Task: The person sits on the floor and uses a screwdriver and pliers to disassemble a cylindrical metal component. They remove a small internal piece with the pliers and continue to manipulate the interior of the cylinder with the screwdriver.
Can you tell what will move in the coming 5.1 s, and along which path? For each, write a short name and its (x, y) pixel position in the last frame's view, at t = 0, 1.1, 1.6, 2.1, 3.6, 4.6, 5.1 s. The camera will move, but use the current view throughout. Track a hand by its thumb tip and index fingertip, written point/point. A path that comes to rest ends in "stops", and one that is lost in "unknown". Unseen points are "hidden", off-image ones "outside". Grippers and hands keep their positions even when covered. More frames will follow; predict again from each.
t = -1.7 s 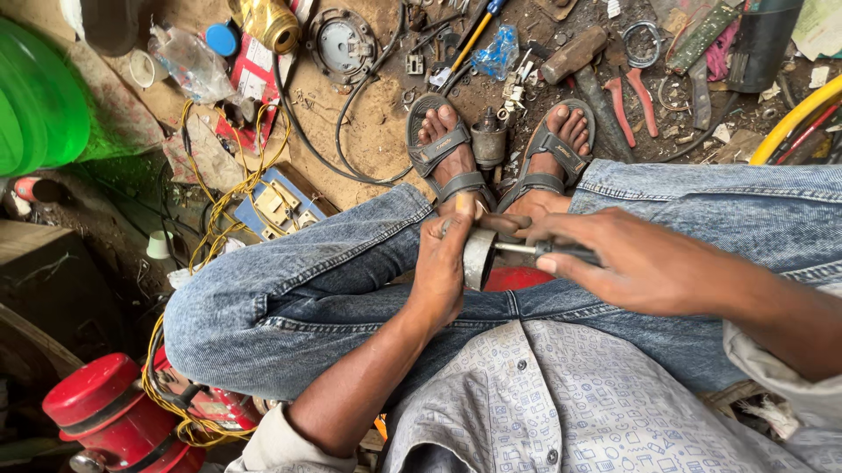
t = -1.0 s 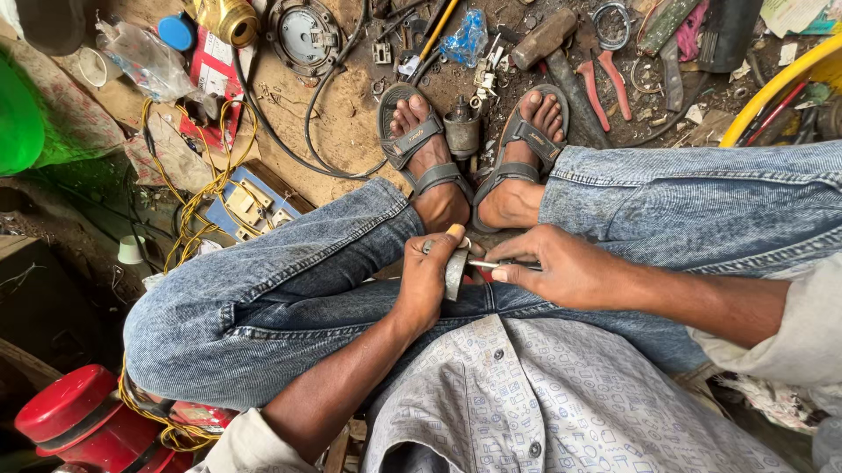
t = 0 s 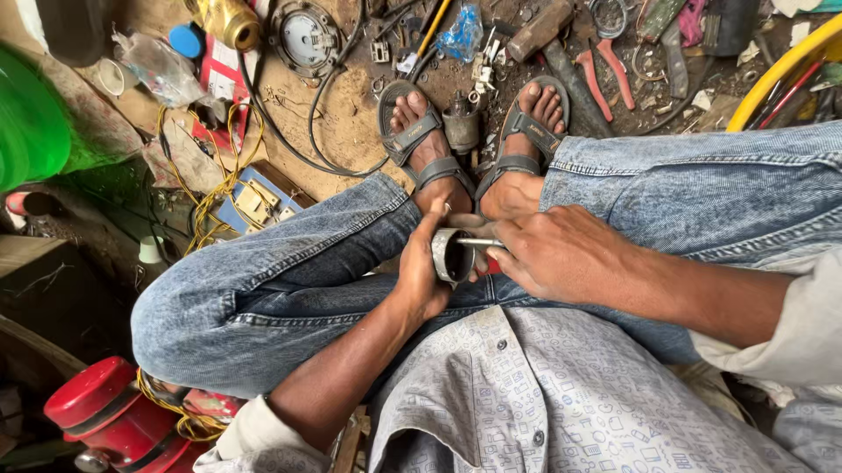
cylindrical metal housing: (453, 255) (447, 254) (440, 278) (444, 261) (399, 235) (413, 233) (411, 239)
black-handled screwdriver: (492, 243) (561, 141) (528, 130) (521, 104) (476, 100) stops
pink-handled pliers: (599, 63) (599, 63) (599, 63) hidden (573, 94) (524, 261) (521, 264)
left hand: (437, 201)/(478, 223) (426, 195)/(460, 220) (417, 207)/(451, 232) (405, 208)/(451, 220) (348, 195)/(379, 174) (366, 188)/(412, 195) (372, 198)/(413, 201)
right hand: (500, 258)/(511, 240) (552, 162)/(555, 125) (519, 147)/(533, 115) (507, 119)/(523, 79) (616, 153)/(608, 134) (550, 273)/(521, 285) (533, 273)/(519, 284)

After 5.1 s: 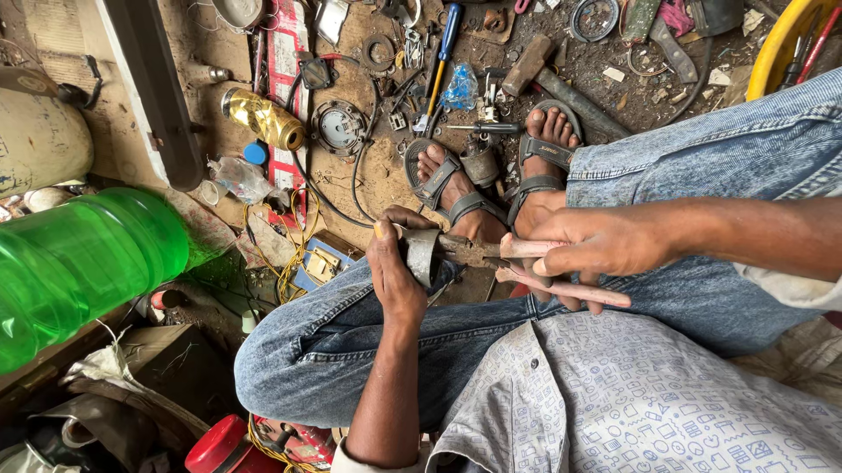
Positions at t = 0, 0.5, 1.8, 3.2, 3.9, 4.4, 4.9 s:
left hand: (379, 227)/(421, 225) (392, 226)/(430, 230) (391, 235)/(429, 233) (389, 211)/(432, 219) (398, 211)/(433, 222) stops
right hand: (531, 267)/(529, 281) (524, 281)/(519, 285) (535, 282)/(562, 302) (536, 275)/(542, 303) (528, 281)/(564, 295) (530, 269)/(555, 300) (527, 275)/(553, 301)

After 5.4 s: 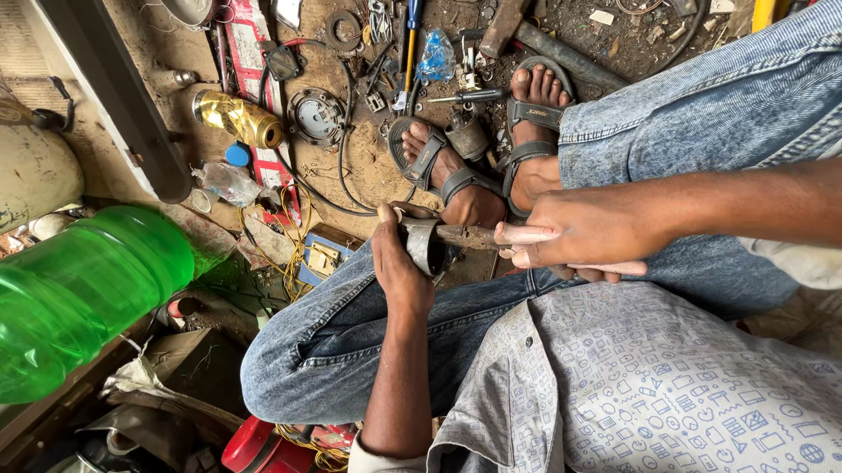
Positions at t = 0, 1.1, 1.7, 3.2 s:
pink-handled pliers: (516, 240) (520, 244) (518, 167) (477, 197)
left hand: (379, 209)/(416, 214) (377, 214)/(417, 212) (372, 210)/(417, 208) (339, 247)/(404, 213)
right hand: (516, 268)/(568, 272) (517, 260)/(566, 272) (538, 206)/(522, 182) (504, 216)/(492, 164)

